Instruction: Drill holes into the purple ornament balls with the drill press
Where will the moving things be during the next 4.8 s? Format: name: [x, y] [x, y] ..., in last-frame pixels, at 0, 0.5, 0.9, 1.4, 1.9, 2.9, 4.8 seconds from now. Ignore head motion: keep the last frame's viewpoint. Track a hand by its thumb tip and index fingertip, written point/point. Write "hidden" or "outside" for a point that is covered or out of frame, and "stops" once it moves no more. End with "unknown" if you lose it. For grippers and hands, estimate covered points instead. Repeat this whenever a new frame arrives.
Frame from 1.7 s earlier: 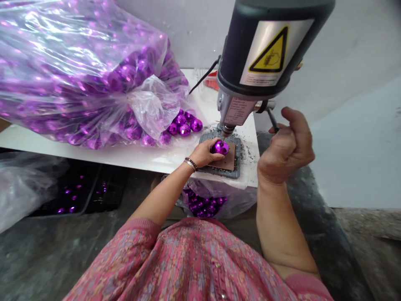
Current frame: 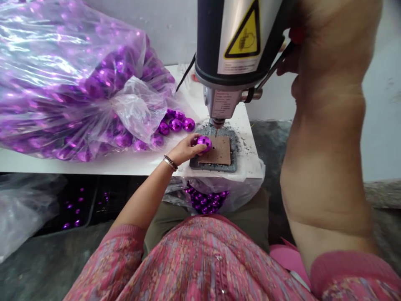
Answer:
drill press feed lever with red knob: [275, 70] [276, 61] [272, 81] [266, 106] [263, 110] [275, 89] [271, 64]
purple ornament ball: [204, 144] [218, 142] [219, 143] [215, 143] [213, 145] [200, 188] hidden
purple ornament ball: [189, 125] [189, 125] [189, 125] [189, 125] [189, 125] [189, 125] [207, 140]
left hand: [207, 145]/[205, 138] [215, 148]/[214, 139] [218, 151]/[215, 136] [218, 152]/[215, 135] [218, 152]/[215, 135] [186, 129]/[189, 118] [211, 141]/[211, 136]

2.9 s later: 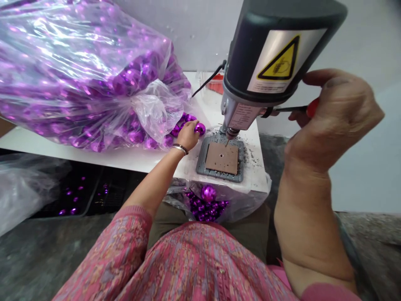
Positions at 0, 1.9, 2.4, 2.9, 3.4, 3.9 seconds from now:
drill press feed lever with red knob: [296, 109] [292, 84] [296, 89] [301, 96] [284, 123] [274, 129]
purple ornament ball: [199, 130] [216, 147] [218, 148] [223, 150] stops
left hand: [197, 133]/[201, 123] [221, 148]/[220, 143] [222, 154]/[219, 140] [224, 159]/[224, 142] stops
right hand: [341, 81]/[300, 76] [323, 41]/[292, 46] unknown

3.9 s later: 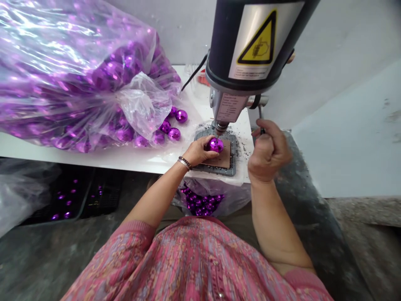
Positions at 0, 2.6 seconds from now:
drill press feed lever with red knob: [261, 120] [288, 79]
purple ornament ball: [174, 134] [216, 145]
right hand: [267, 135]/[257, 119] [334, 0]/[285, 46]

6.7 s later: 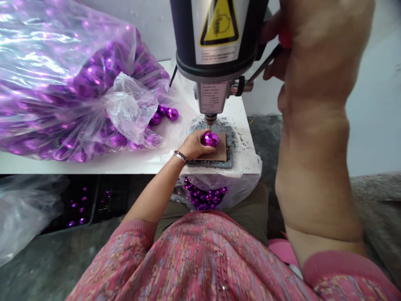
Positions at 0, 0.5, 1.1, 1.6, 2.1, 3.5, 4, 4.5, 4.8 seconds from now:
drill press feed lever with red knob: [267, 62] [253, 97] [247, 107] [264, 75] [262, 79] [265, 51] [261, 66] [257, 81] [253, 94]
purple ornament ball: [211, 140] [211, 140] [211, 141] [211, 154] hidden hidden hidden hidden hidden
purple ornament ball: hidden hidden hidden hidden hidden [202, 136] [205, 136] [210, 140] [210, 140]
left hand: [213, 149]/[213, 133] [214, 149]/[214, 135] [214, 149]/[214, 134] [201, 152]/[202, 137] [157, 133]/[155, 120] [208, 140]/[196, 131] [209, 142]/[204, 132] [213, 149]/[211, 132] [215, 149]/[212, 134]
right hand: outside/[272, 28] [263, 98]/[260, 116] [257, 123]/[247, 126] [303, 6]/[271, 52] [299, 29]/[265, 71] outside/[272, 4] unknown

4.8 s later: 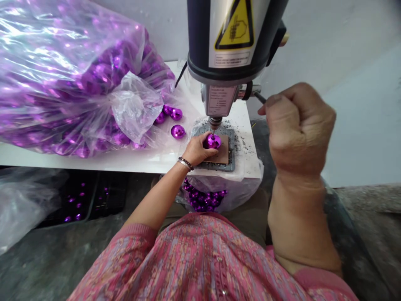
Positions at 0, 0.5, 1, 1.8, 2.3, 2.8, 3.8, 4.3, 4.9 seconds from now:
drill press feed lever with red knob: [261, 99] [258, 104] [272, 82] [272, 84] hidden hidden [259, 106] [268, 89] [268, 89]
purple ornament ball: [178, 131] [178, 131] [178, 131] [185, 132] [207, 140] [212, 141] [213, 142] [210, 146] hidden
left hand: [217, 151]/[215, 136] [217, 152]/[214, 134] [217, 154]/[215, 137] [190, 134]/[185, 130] [211, 143]/[209, 139] [216, 149]/[213, 135] [216, 150]/[214, 136] [210, 159]/[213, 141] [179, 120]/[180, 114]
right hand: [276, 97]/[268, 116] [269, 111]/[262, 125] [312, 27]/[280, 75] [316, 15]/[284, 65] unknown

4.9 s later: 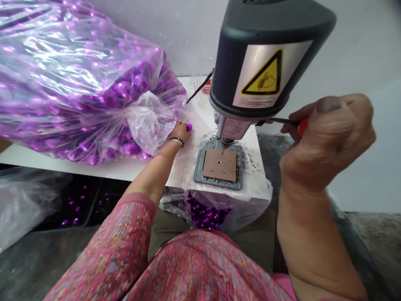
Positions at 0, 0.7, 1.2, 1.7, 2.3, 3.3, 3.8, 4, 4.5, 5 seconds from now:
drill press feed lever with red knob: [287, 122] [296, 95] hidden hidden [282, 135] [290, 113] [290, 115] [290, 116] [287, 119] [287, 118]
purple ornament ball: [188, 127] [202, 150] [213, 155] [220, 156] [221, 157] [216, 164] hidden hidden hidden hidden
purple ornament ball: hidden hidden hidden hidden hidden hidden hidden hidden [193, 139] [210, 153]
left hand: [188, 132]/[189, 126] [204, 153]/[206, 144] [215, 162]/[213, 148] [221, 165]/[222, 147] [221, 166]/[223, 148] [220, 177]/[222, 159] unknown
right hand: [333, 98]/[296, 121] [332, 27]/[307, 64] unknown

